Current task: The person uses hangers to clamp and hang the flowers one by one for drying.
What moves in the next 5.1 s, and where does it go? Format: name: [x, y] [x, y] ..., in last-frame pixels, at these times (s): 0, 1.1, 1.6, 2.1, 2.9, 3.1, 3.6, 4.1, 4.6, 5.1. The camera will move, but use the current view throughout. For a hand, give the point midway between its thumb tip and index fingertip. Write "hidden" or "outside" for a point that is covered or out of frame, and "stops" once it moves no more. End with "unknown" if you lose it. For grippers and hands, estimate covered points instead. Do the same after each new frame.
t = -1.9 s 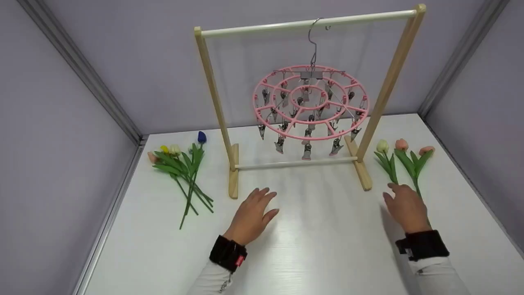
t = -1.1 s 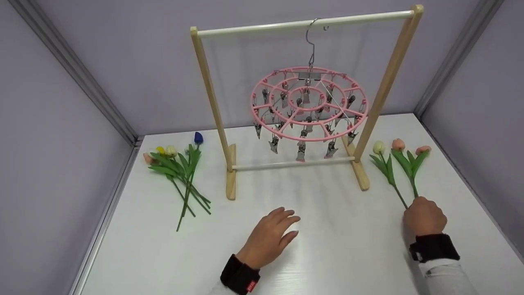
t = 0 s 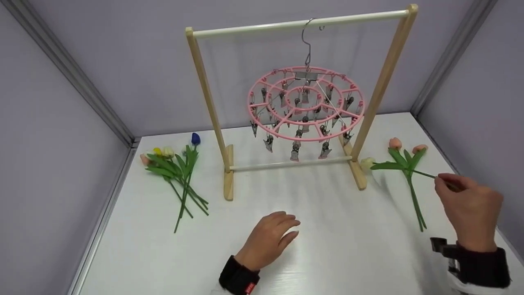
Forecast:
white tulip: [407, 169] [317, 193] [307, 192] [300, 190] [293, 189] [294, 191] [289, 193] [266, 184] [261, 179] [264, 174]
left hand: [299, 226] [321, 190] [310, 193] [304, 190] [299, 183] [300, 184] [293, 188] [270, 179] [266, 172] [269, 167]
right hand: [439, 177] [351, 190] [328, 172] [317, 193] [295, 198] [294, 196] [292, 194] [276, 156] [271, 146] [282, 153]

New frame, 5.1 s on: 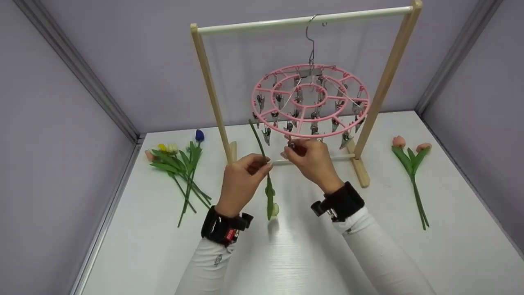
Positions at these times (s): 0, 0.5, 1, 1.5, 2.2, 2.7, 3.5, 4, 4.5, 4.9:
white tulip: [267, 168] [273, 165] [279, 160] [288, 158] [290, 158] [288, 156] [279, 155] [276, 152] [275, 151] [270, 144]
left hand: [272, 162] [277, 158] [283, 155] [291, 151] [291, 148] [289, 147] [281, 146] [274, 145] [272, 146] [267, 155]
right hand: [285, 148] [301, 147] [305, 148] [304, 149] [301, 148] [299, 149] [312, 170] [327, 174] [340, 175] [351, 182]

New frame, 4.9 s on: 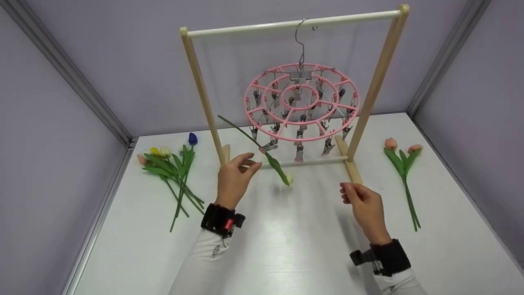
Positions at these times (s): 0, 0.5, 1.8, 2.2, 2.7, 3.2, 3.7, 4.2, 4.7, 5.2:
pink tulip: [404, 181] [404, 181] [404, 182] [407, 178] [408, 165] [401, 169] [364, 189] [317, 196] [303, 194] [301, 190]
left hand: [259, 158] [275, 198] [296, 223] [296, 222] [297, 221] [298, 222] [301, 219] [313, 200] [316, 191] [307, 189]
right hand: [343, 184] [378, 196] [412, 208] [418, 198] [432, 173] [432, 176] [393, 186] [349, 184] [325, 180] [316, 196]

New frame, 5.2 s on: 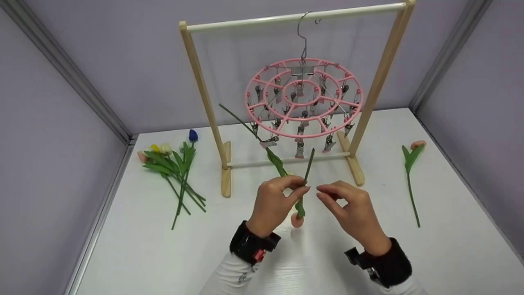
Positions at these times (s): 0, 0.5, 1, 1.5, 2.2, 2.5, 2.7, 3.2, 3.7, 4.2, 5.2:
pink tulip: [303, 187] [303, 183] [301, 184] [298, 177] [285, 164] [285, 161] [285, 159] [291, 157] [294, 157] [296, 159] [287, 154]
left hand: [308, 185] [307, 181] [306, 178] [300, 171] [288, 157] [286, 154] [285, 152] [291, 149] [293, 148] [293, 146] [285, 144]
right hand: [318, 191] [307, 197] [306, 199] [310, 172] [296, 147] [304, 147] [308, 146] [312, 147] [309, 148] [308, 148] [324, 165]

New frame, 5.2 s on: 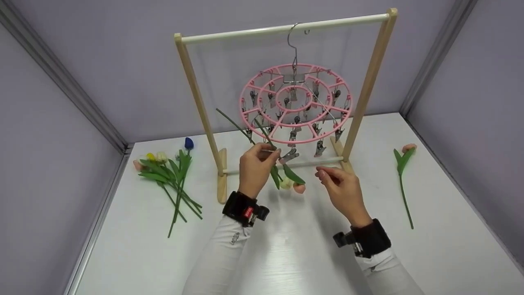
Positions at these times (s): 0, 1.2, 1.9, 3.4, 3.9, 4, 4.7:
pink tulip: [401, 184] [401, 184] [401, 184] [407, 167] [372, 181] [370, 183] [314, 186]
left hand: [279, 149] [270, 158] [278, 214] [289, 229] [295, 225] [297, 223] [317, 188]
right hand: [317, 169] [357, 186] [408, 211] [432, 165] [410, 159] [405, 159] [328, 159]

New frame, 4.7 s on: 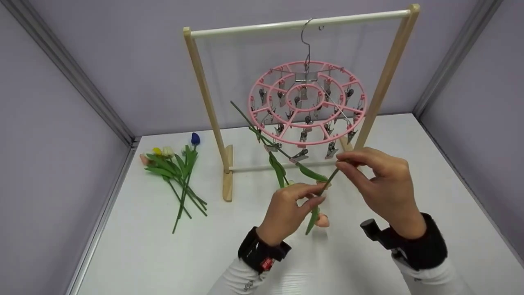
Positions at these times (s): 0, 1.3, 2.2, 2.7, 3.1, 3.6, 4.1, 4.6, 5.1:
pink tulip: [323, 189] [301, 193] [300, 189] [298, 170] [302, 158] [307, 156] [310, 159] [309, 158] [304, 159]
left hand: [326, 191] [304, 189] [304, 186] [303, 171] [304, 154] [307, 150] [308, 149] [308, 150] [304, 152]
right hand: [339, 163] [330, 173] [323, 153] [325, 148] [326, 147] [323, 148] [322, 149] [321, 151] [331, 156]

